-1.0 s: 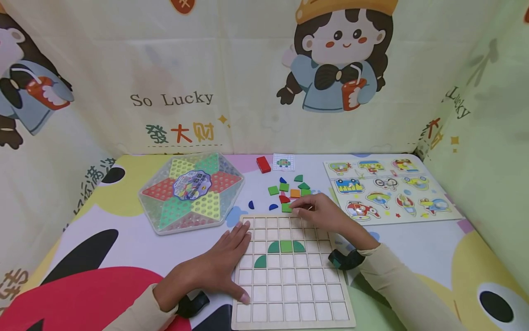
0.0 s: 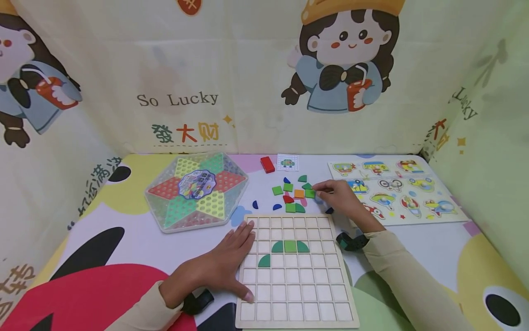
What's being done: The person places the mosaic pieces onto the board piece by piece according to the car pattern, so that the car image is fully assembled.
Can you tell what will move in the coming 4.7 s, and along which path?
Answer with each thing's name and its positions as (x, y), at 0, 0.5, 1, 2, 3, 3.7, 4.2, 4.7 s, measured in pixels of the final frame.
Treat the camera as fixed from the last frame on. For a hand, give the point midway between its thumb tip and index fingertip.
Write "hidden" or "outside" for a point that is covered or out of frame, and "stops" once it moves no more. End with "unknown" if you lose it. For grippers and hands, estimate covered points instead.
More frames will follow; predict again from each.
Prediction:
light green square mosaic piece: (310, 193) (308, 194) (307, 196) (302, 202) (286, 232) (278, 246) (277, 251) (276, 260)
right hand: (316, 192) (310, 191) (306, 196) (302, 202) (285, 229) (276, 245) (275, 252) (273, 260)

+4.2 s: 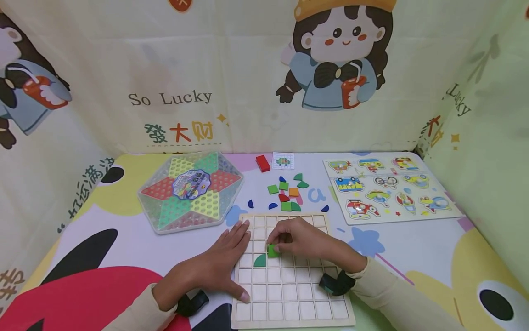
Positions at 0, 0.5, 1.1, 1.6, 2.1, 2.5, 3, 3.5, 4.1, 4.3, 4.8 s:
right hand: (270, 251) (269, 259) (268, 260) (273, 243) (286, 214) (295, 199) (298, 192) stops

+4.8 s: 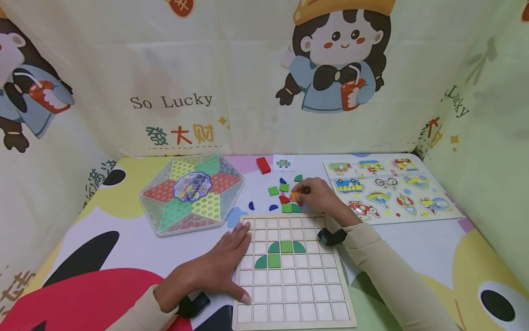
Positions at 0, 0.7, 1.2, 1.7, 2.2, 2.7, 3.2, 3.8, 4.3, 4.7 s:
orange square mosaic piece: (295, 197) (296, 204) (294, 222) (290, 238) (288, 251) (287, 261) stops
right hand: (295, 196) (297, 203) (294, 221) (288, 237) (283, 251) (283, 261) (283, 261) (282, 257) (287, 225) (287, 212)

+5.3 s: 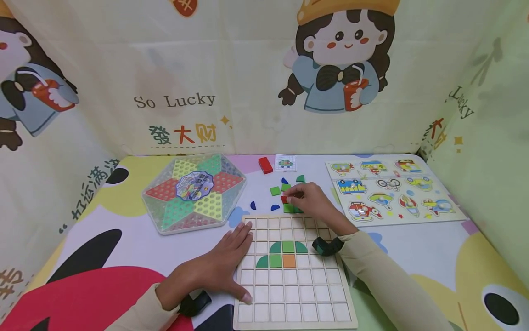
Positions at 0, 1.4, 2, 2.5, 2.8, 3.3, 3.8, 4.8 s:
red quarter-circle mosaic piece: (284, 200) (283, 198) (287, 197) (288, 204) (290, 210) (294, 224) (294, 237) (300, 260)
right hand: (286, 200) (281, 201) (285, 197) (285, 204) (288, 210) (292, 224) (293, 235) (298, 262)

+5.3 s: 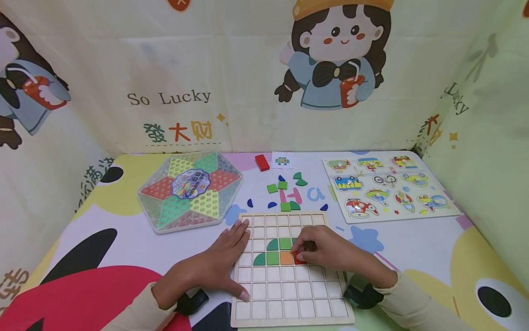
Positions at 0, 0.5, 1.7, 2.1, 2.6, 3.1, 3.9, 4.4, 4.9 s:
right hand: (295, 258) (293, 258) (298, 214) (298, 203) (293, 203) (291, 205) (291, 203) (294, 202) (296, 211)

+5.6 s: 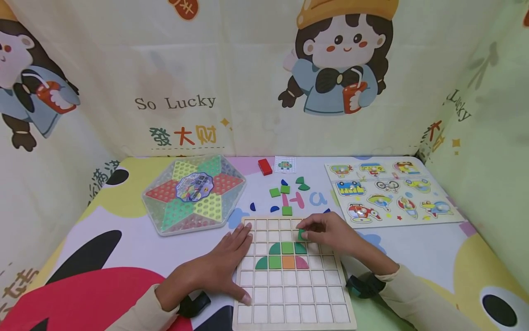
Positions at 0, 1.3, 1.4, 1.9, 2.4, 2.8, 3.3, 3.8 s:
dark green quarter-circle mosaic piece: (302, 235) (315, 262) stops
right hand: (300, 236) (313, 262) (313, 262) (312, 260) (313, 248) (313, 229) (312, 206) (311, 189)

